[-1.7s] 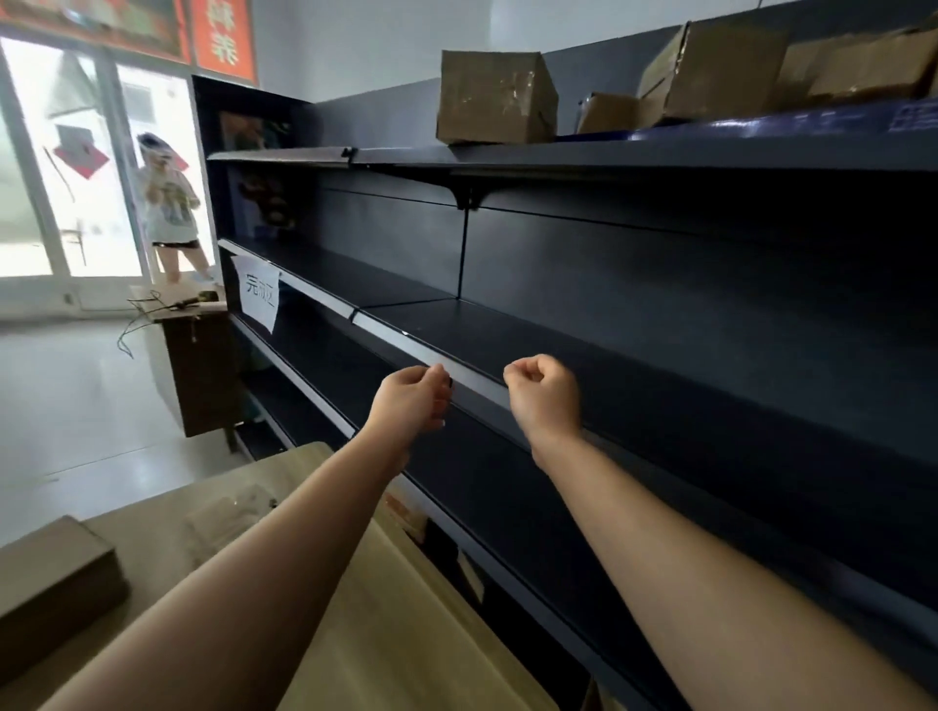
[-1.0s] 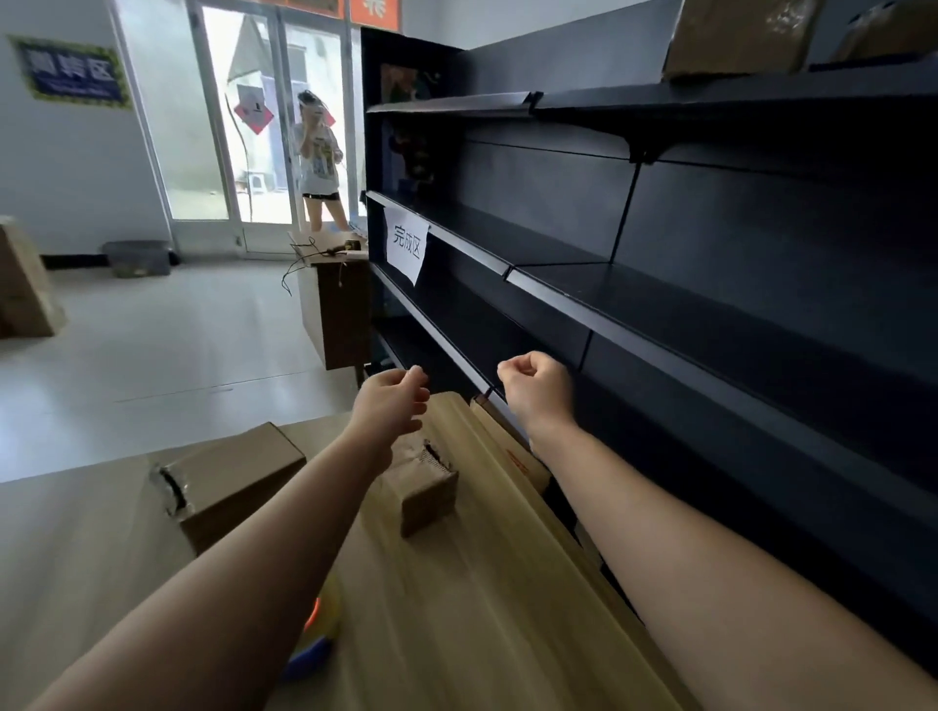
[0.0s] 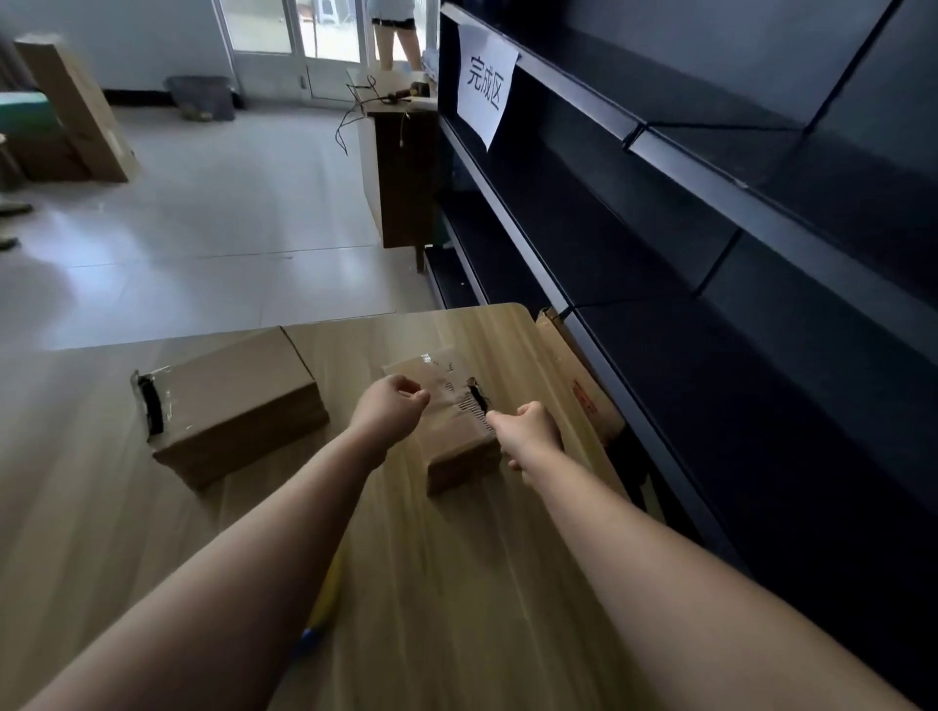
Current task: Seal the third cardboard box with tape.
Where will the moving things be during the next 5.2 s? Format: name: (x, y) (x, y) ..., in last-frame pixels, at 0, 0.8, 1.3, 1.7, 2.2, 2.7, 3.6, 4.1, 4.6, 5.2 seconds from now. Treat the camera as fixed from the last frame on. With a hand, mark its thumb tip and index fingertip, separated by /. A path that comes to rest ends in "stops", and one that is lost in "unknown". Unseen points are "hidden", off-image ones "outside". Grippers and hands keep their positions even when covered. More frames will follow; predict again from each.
small cardboard box with torn edge and shipping label: (448, 422) (452, 407) (443, 409) (382, 406) (126, 476) outside outside outside outside outside
left hand: (426, 386)/(420, 383) (419, 385)/(394, 354) (392, 384)/(385, 398) (312, 378)/(316, 386) (32, 433)/(76, 451) outside outside outside outside outside
right hand: (487, 411)/(511, 413) (492, 411)/(509, 415) (500, 390)/(507, 383) (452, 361)/(459, 350) (283, 371)/(291, 372) outside outside outside outside outside

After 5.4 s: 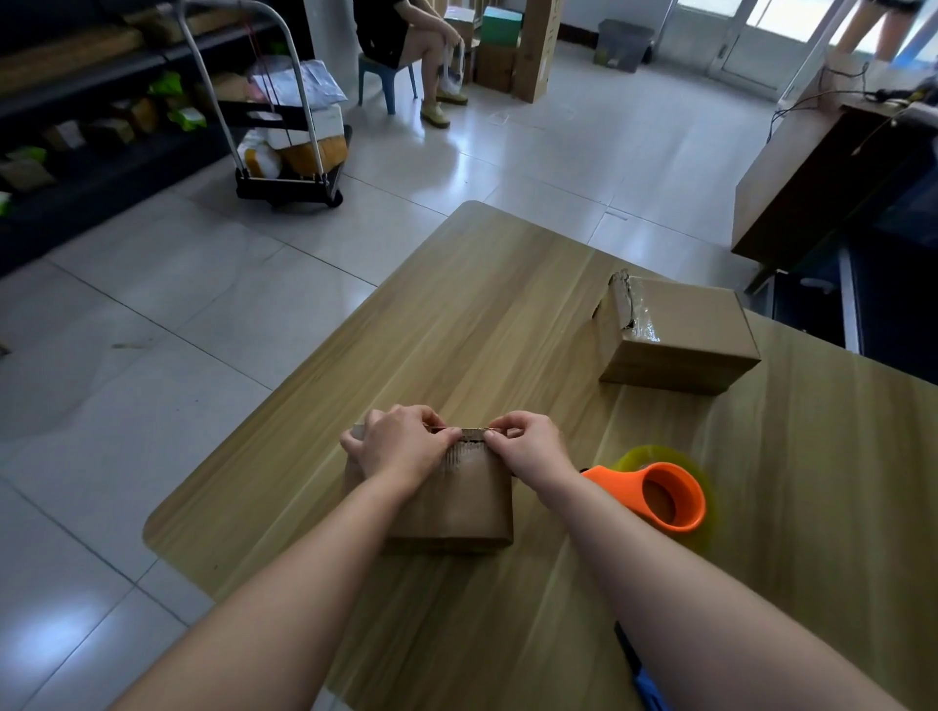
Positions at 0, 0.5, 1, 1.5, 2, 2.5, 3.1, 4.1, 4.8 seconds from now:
orange and blue tape dispenser: (657, 497) (657, 497) (657, 497) (638, 499) (637, 491) (601, 448) (583, 446) (630, 443) (613, 445)
left hand: (461, 420)/(440, 430) (417, 407)/(427, 415) (456, 389)/(463, 396) (525, 390)/(527, 396) (540, 398)/(540, 401) (577, 379)/(573, 395) (524, 383)/(526, 383) (392, 402)/(386, 422) (385, 421)/(378, 440)
right hand: (480, 432)/(482, 432) (486, 419)/(486, 426) (525, 409)/(526, 418) (590, 489)/(645, 493) (611, 514)/(634, 490) (590, 470)/(594, 446) (571, 463)/(569, 444) (592, 422)/(618, 435) (567, 418)/(605, 438)

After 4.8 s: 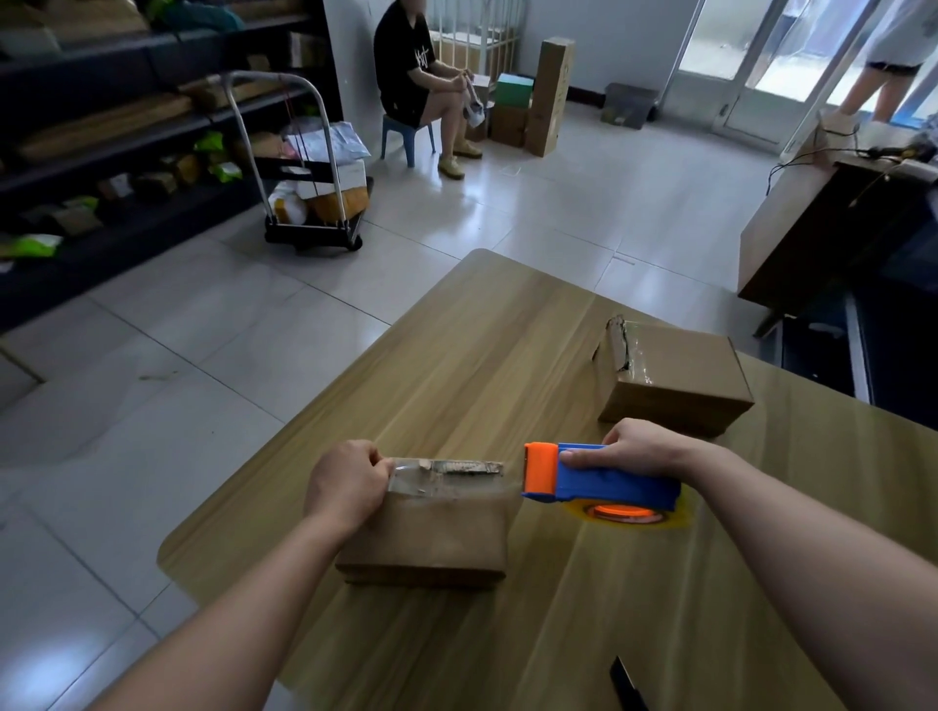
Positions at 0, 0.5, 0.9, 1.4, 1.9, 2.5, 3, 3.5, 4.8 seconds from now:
orange and blue tape dispenser: (605, 482) (600, 483) (598, 487) (594, 492) (596, 496) (600, 501) (613, 498) (588, 501) (583, 462)
left hand: (391, 454)/(383, 472) (391, 451)/(384, 468) (394, 450)/(375, 464) (389, 455)/(352, 472) (486, 538)/(460, 447) (531, 561)/(498, 454) (531, 559)/(497, 454) (532, 559)/(497, 454) (508, 467)/(487, 420)
right hand: (560, 454)/(599, 475) (555, 455)/(598, 475) (554, 462)/(590, 475) (546, 466)/(589, 478) (548, 467)/(592, 482) (552, 472)/(594, 490) (566, 475)/(604, 490) (533, 482)/(589, 488) (539, 430)/(599, 457)

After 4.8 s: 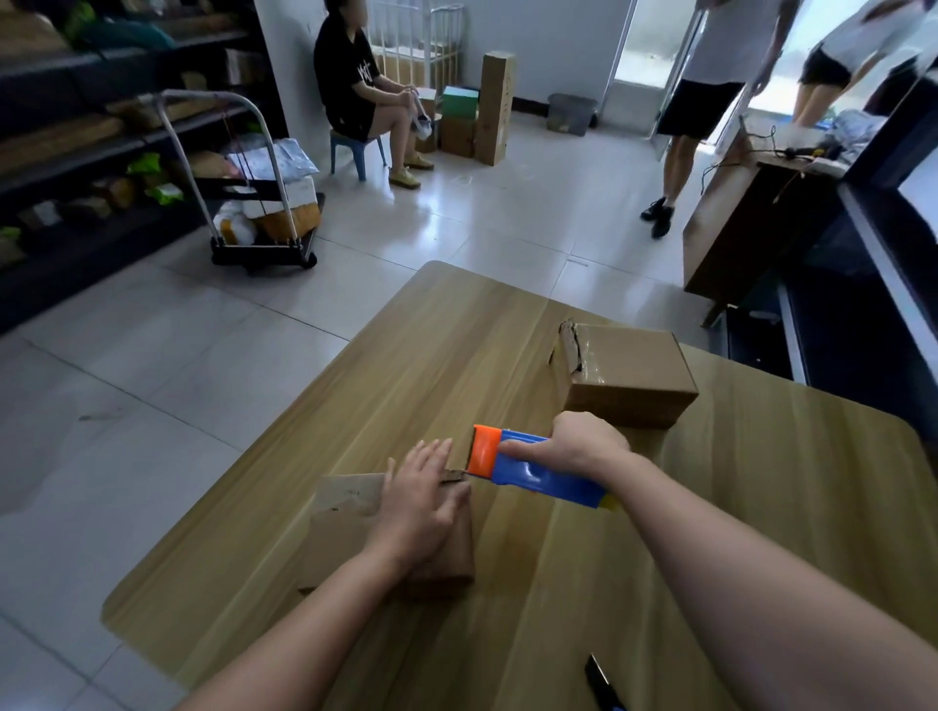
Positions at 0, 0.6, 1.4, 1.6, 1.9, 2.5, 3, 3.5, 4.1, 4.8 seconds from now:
orange and blue tape dispenser: (539, 468) (504, 448) (508, 452) (566, 467) (553, 475) (542, 475) (541, 480) stops
left hand: (469, 479)/(446, 433) (430, 410)/(425, 431) (366, 433)/(370, 446) (309, 470)/(313, 481) (311, 473)/(318, 506) (305, 474)/(310, 501) (305, 478)/(311, 505) (312, 478)/(315, 505) (309, 481)/(309, 499) (445, 531)/(403, 449)
right hand: (497, 439)/(557, 460) (470, 418)/(506, 446) (471, 423)/(516, 447) (520, 441)/(572, 457) (510, 452)/(553, 470) (498, 452)/(543, 469) stops

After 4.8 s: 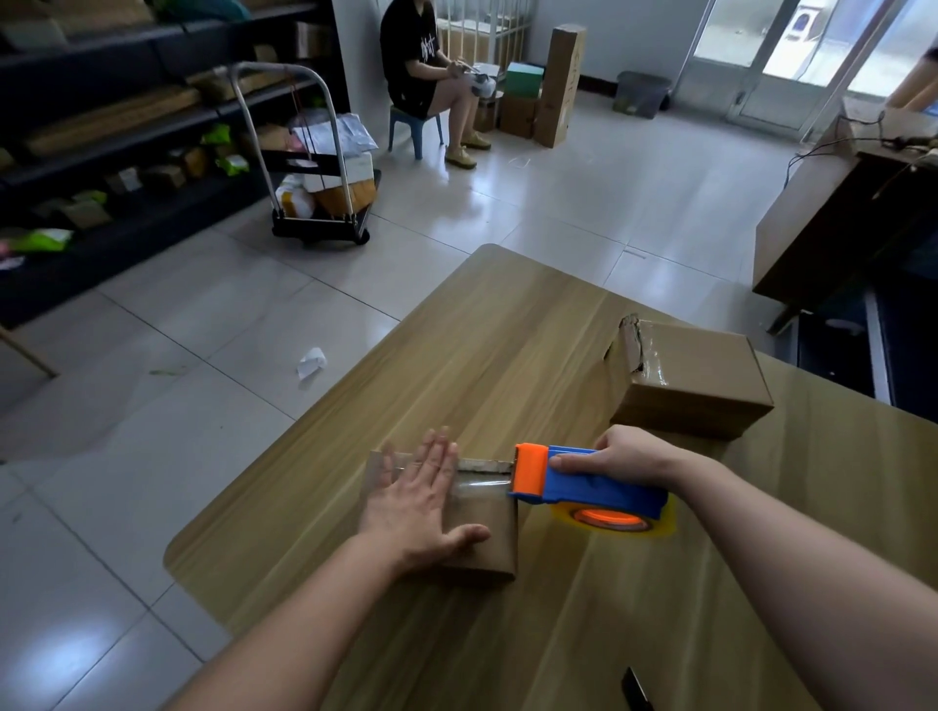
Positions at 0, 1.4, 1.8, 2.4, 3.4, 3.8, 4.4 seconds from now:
small cardboard box with torn edge and shipping label: (437, 519) (430, 507) (430, 510) (476, 501) (394, 504) (379, 510) (385, 508)
orange and blue tape dispenser: (592, 488) (664, 511) (657, 525) (675, 472) (527, 445) (510, 442) (608, 475)
left hand: (490, 524)/(452, 435) (534, 552)/(504, 446) (506, 603)/(515, 455) (521, 548)/(513, 400) (367, 573)/(362, 411) (443, 505)/(391, 386) (442, 503)/(392, 387)
right hand: (547, 454)/(589, 475) (624, 480)/(649, 501) (610, 499)/(647, 511) (627, 437)/(662, 468) (469, 411)/(523, 431) (449, 408)/(508, 425) (552, 441)/(605, 467)

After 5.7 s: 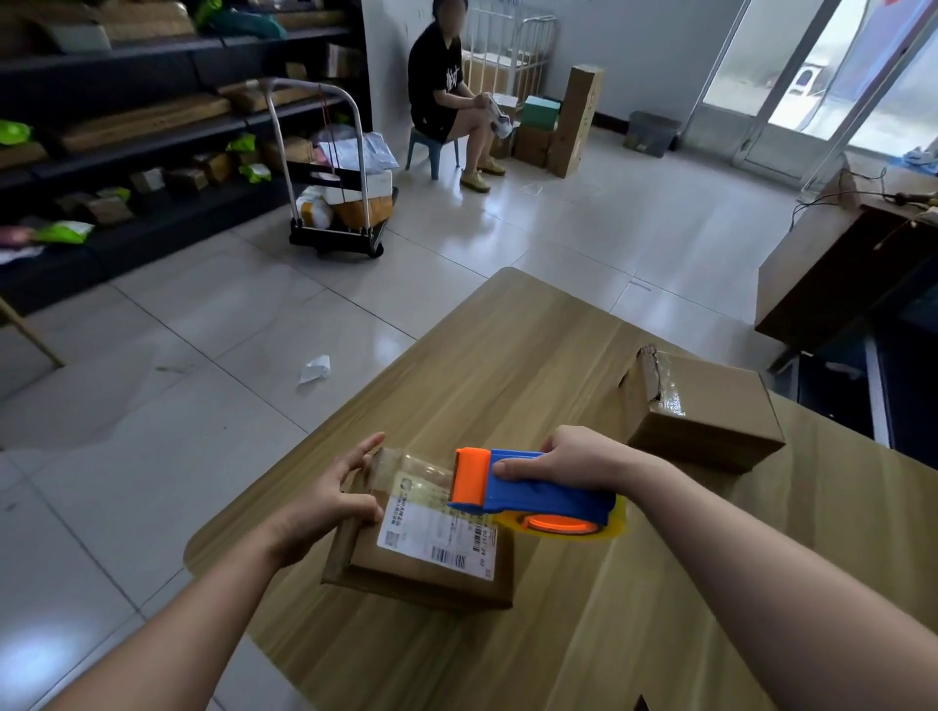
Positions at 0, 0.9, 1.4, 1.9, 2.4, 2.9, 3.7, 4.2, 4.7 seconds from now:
small cardboard box with torn edge and shipping label: (424, 529) (396, 539) (394, 538) (397, 540) (399, 541) (401, 543) (397, 537) (398, 541) (440, 538)
orange and blue tape dispenser: (536, 491) (471, 482) (467, 483) (538, 507) (570, 525) (568, 537) (567, 539) (661, 571) (669, 558)
left hand: (389, 517)/(394, 433) (406, 526)/(367, 441) (411, 533)/(368, 447) (413, 534)/(370, 446) (416, 539)/(377, 450) (417, 539)/(379, 452) (477, 628)/(476, 483) (469, 617)/(475, 481) (498, 599)/(503, 454)
right hand: (490, 459)/(539, 483) (411, 456)/(471, 459) (411, 458)/(475, 466) (481, 471)/(547, 487) (515, 488)/(571, 511) (516, 501)/(569, 520) (516, 504)/(571, 522) (612, 531)/(653, 560) (624, 517)/(664, 550)

